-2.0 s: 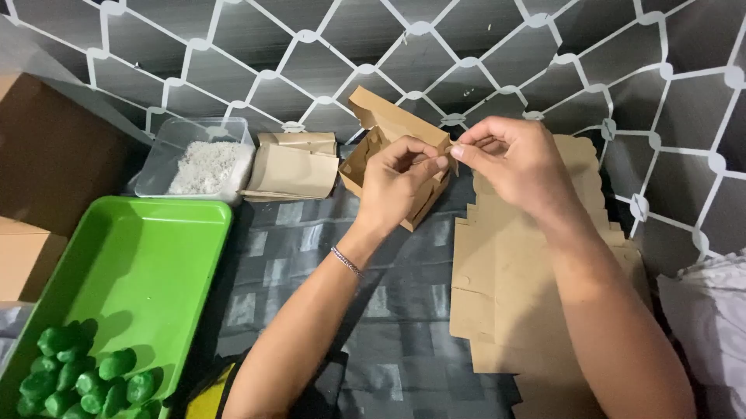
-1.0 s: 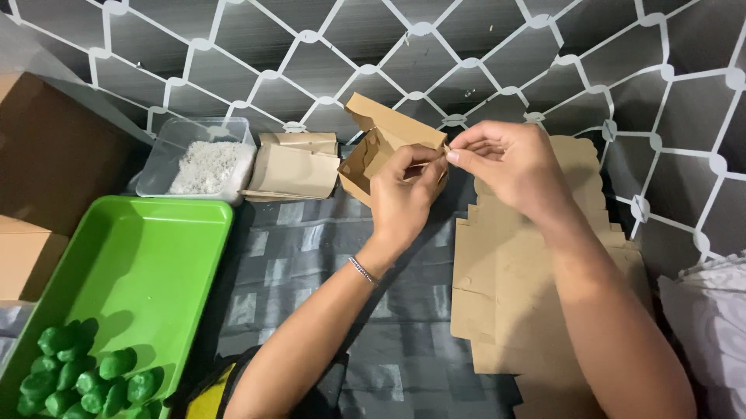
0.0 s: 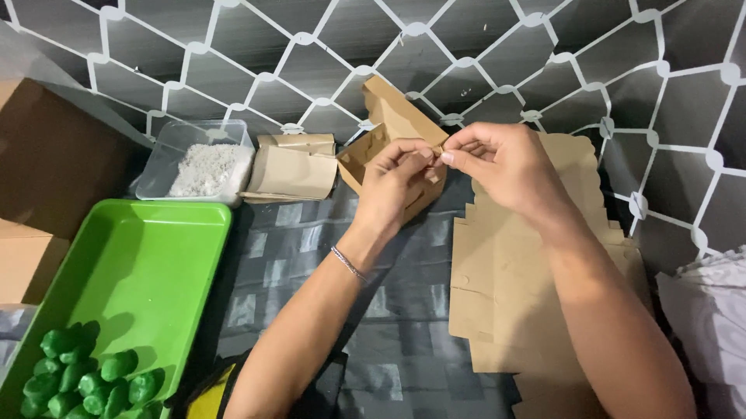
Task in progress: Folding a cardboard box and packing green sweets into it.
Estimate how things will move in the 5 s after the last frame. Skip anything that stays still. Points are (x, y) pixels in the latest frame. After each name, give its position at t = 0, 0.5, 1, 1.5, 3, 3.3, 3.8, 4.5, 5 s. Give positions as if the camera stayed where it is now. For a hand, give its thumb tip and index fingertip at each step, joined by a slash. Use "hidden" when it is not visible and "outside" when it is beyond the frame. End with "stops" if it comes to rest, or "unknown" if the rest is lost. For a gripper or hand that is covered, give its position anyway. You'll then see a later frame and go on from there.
brown cardboard clamshell box: (392, 154) (396, 163) (402, 168) (390, 158) (387, 145) (386, 145) (386, 143) (416, 152) (420, 191)
left hand: (431, 153)/(434, 146) (443, 169)/(443, 165) (439, 181)/(443, 178) (442, 164)/(436, 163) (441, 155)/(441, 149) (423, 149)/(429, 149) (430, 148)/(428, 148) (366, 131)/(353, 109) (369, 162)/(379, 122)
right hand: (451, 156)/(444, 150) (448, 181)/(448, 174) (454, 185)/(458, 184) (457, 174)/(450, 169) (450, 158)/(455, 146) (440, 160)/(447, 148) (440, 159)/(442, 141) (466, 132)/(478, 106) (461, 138)/(478, 112)

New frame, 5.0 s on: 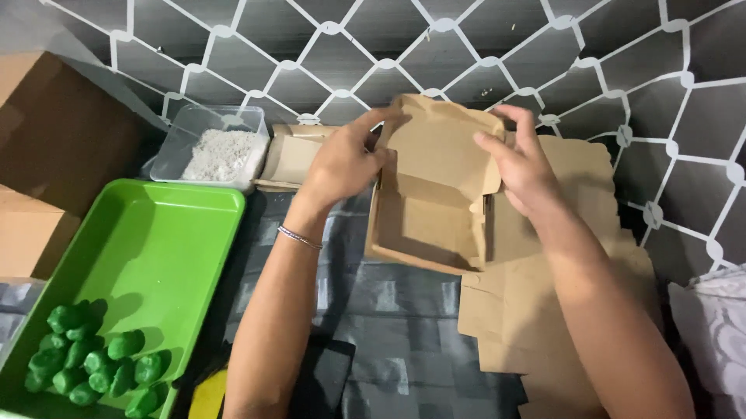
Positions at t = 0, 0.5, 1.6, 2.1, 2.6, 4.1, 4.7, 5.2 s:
brown cardboard clamshell box: (436, 186) (422, 221) (421, 222) (420, 222) (421, 224) (418, 224) (434, 222) (428, 224)
brown paper liner sheet: (295, 159) (295, 159) (302, 157) (312, 157) (312, 160) (383, 246) (413, 257) (413, 250)
left hand: (388, 153)/(400, 114) (323, 190)/(329, 184) (321, 170)/(327, 158) (318, 179)/(321, 181) (319, 175)/(319, 175) (350, 206)/(373, 217) (402, 223)/(408, 206) (396, 216)/(397, 206)
right hand: (481, 135)/(499, 110) (452, 181)/(459, 138) (448, 186)/(452, 145) (458, 182)/(458, 143) (457, 182)/(460, 145) (437, 256)/(419, 258) (448, 269)/(458, 279) (447, 270)/(457, 278)

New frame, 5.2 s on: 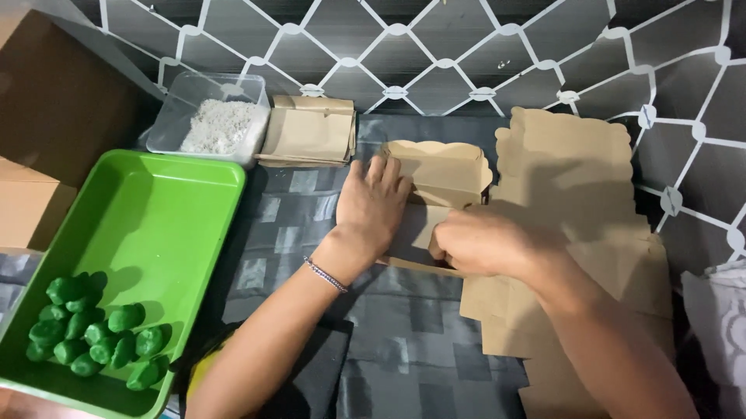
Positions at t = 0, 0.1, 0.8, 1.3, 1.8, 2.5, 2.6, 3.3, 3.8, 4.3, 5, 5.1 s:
brown cardboard clamshell box: (432, 207) (431, 206) (431, 211) (419, 205) (415, 212) (427, 210) (433, 207) (381, 217) (378, 230) stops
brown paper liner sheet: (417, 234) (415, 233) (407, 236) (407, 230) (394, 232) (410, 235) (414, 233) (357, 274) stops
round green sweet: (149, 341) (149, 341) (149, 341) (149, 341) (149, 341) (149, 341) (149, 341) (149, 341) (149, 341) (174, 313) (226, 252) (290, 235)
left hand: (399, 197)/(400, 188) (396, 197)/(398, 188) (369, 188)/(387, 153) (367, 203)/(388, 171) (359, 194)/(369, 176) (390, 200)/(380, 148) (387, 202)/(380, 155) outside/(472, 406) (225, 379)/(233, 371) (143, 345)/(131, 346) (221, 340)/(194, 297) (282, 337)/(268, 292)
right hand: (450, 254)/(461, 264) (457, 256)/(467, 263) (444, 254)/(442, 257) (397, 305)/(422, 281) (418, 275)/(419, 261) (438, 271)/(443, 274) (440, 268)/(446, 272) (419, 283)/(400, 295) (252, 314)/(246, 314) (153, 335)/(138, 336) (229, 253)/(218, 235) (295, 236)/(286, 220)

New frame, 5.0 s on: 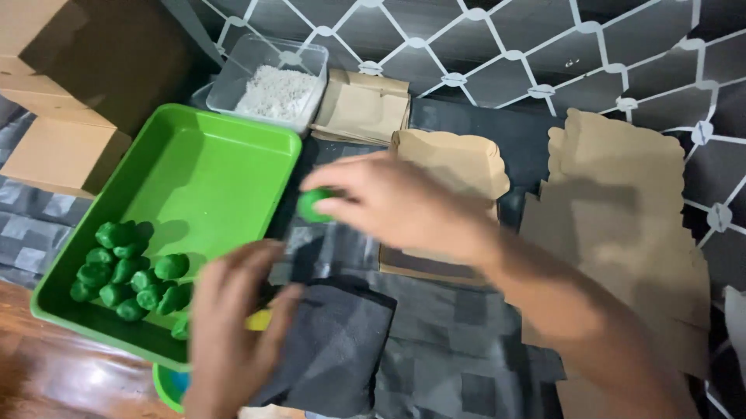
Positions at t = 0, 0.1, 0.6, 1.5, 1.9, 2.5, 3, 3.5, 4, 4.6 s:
round green sweet: (315, 205) (376, 196) (416, 218) (403, 211) (411, 213) (406, 217) stops
round green sweet: (170, 267) (170, 267) (170, 267) (170, 267) (170, 267) (170, 267) (170, 267) (179, 252) (414, 215) (434, 229)
left hand: (299, 289)/(278, 246) (355, 295)/(346, 250) (389, 276)/(394, 261) (392, 278)/(398, 262) (394, 279)/(399, 261) (396, 280)/(402, 261) (273, 263)/(268, 251) (192, 265)/(177, 242) (418, 234)/(404, 193) (401, 227)/(407, 161)
right hand: (317, 206)/(302, 189) (378, 199)/(366, 184) (424, 232)/(422, 221) (437, 227)/(422, 227) (429, 302)/(430, 257) (432, 251)/(420, 226) (403, 253)/(392, 237) (383, 287)/(363, 259) (450, 233)/(433, 200) (437, 236)/(438, 226)

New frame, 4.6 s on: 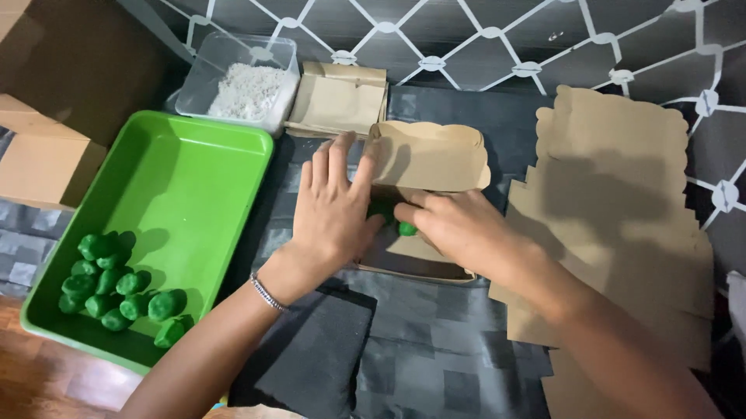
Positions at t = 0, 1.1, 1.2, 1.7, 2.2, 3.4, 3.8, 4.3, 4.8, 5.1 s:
round green sweet: (163, 305) (163, 305) (163, 305) (163, 305) (163, 305) (148, 301) (243, 250) (425, 209) (424, 223) (425, 219)
left hand: (376, 223)/(374, 155) (373, 225)/(365, 182) (373, 225)/(364, 183) (372, 224)/(364, 182) (355, 214)/(344, 169) (174, 304)/(153, 305) (246, 275)/(243, 236) (401, 203)/(392, 156) (386, 226)/(398, 146) (395, 217)/(399, 141)
right hand: (412, 231)/(413, 220) (400, 232)/(410, 213) (404, 227)/(404, 212) (407, 226)/(413, 214) (439, 210)/(423, 208) (420, 234)/(415, 206) (405, 228)/(391, 202) (434, 231)/(419, 200) (445, 229)/(428, 220) (442, 222)/(428, 217)

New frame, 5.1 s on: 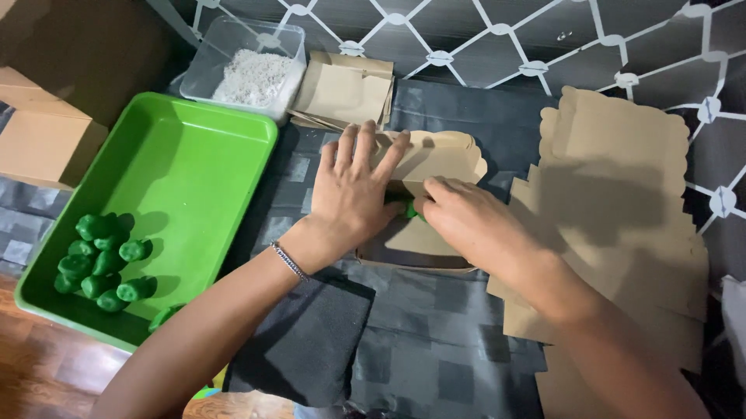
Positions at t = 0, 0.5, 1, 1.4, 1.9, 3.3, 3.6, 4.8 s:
round green sweet: (132, 290) (132, 290) (132, 290) hidden hidden hidden hidden (447, 209)
left hand: (397, 211)/(405, 135) (396, 212)/(400, 135) (307, 207)/(304, 156) (143, 278)/(141, 289) (145, 279)/(139, 260) (413, 205)/(414, 202) (411, 202)/(412, 200) (424, 207)/(426, 196)
right hand: (443, 217)/(429, 212) (453, 218)/(444, 220) (420, 222)/(417, 225) (397, 255)/(401, 245) (401, 248)/(404, 234) (450, 233)/(455, 211) (472, 246)/(453, 205) (463, 200)/(461, 204)

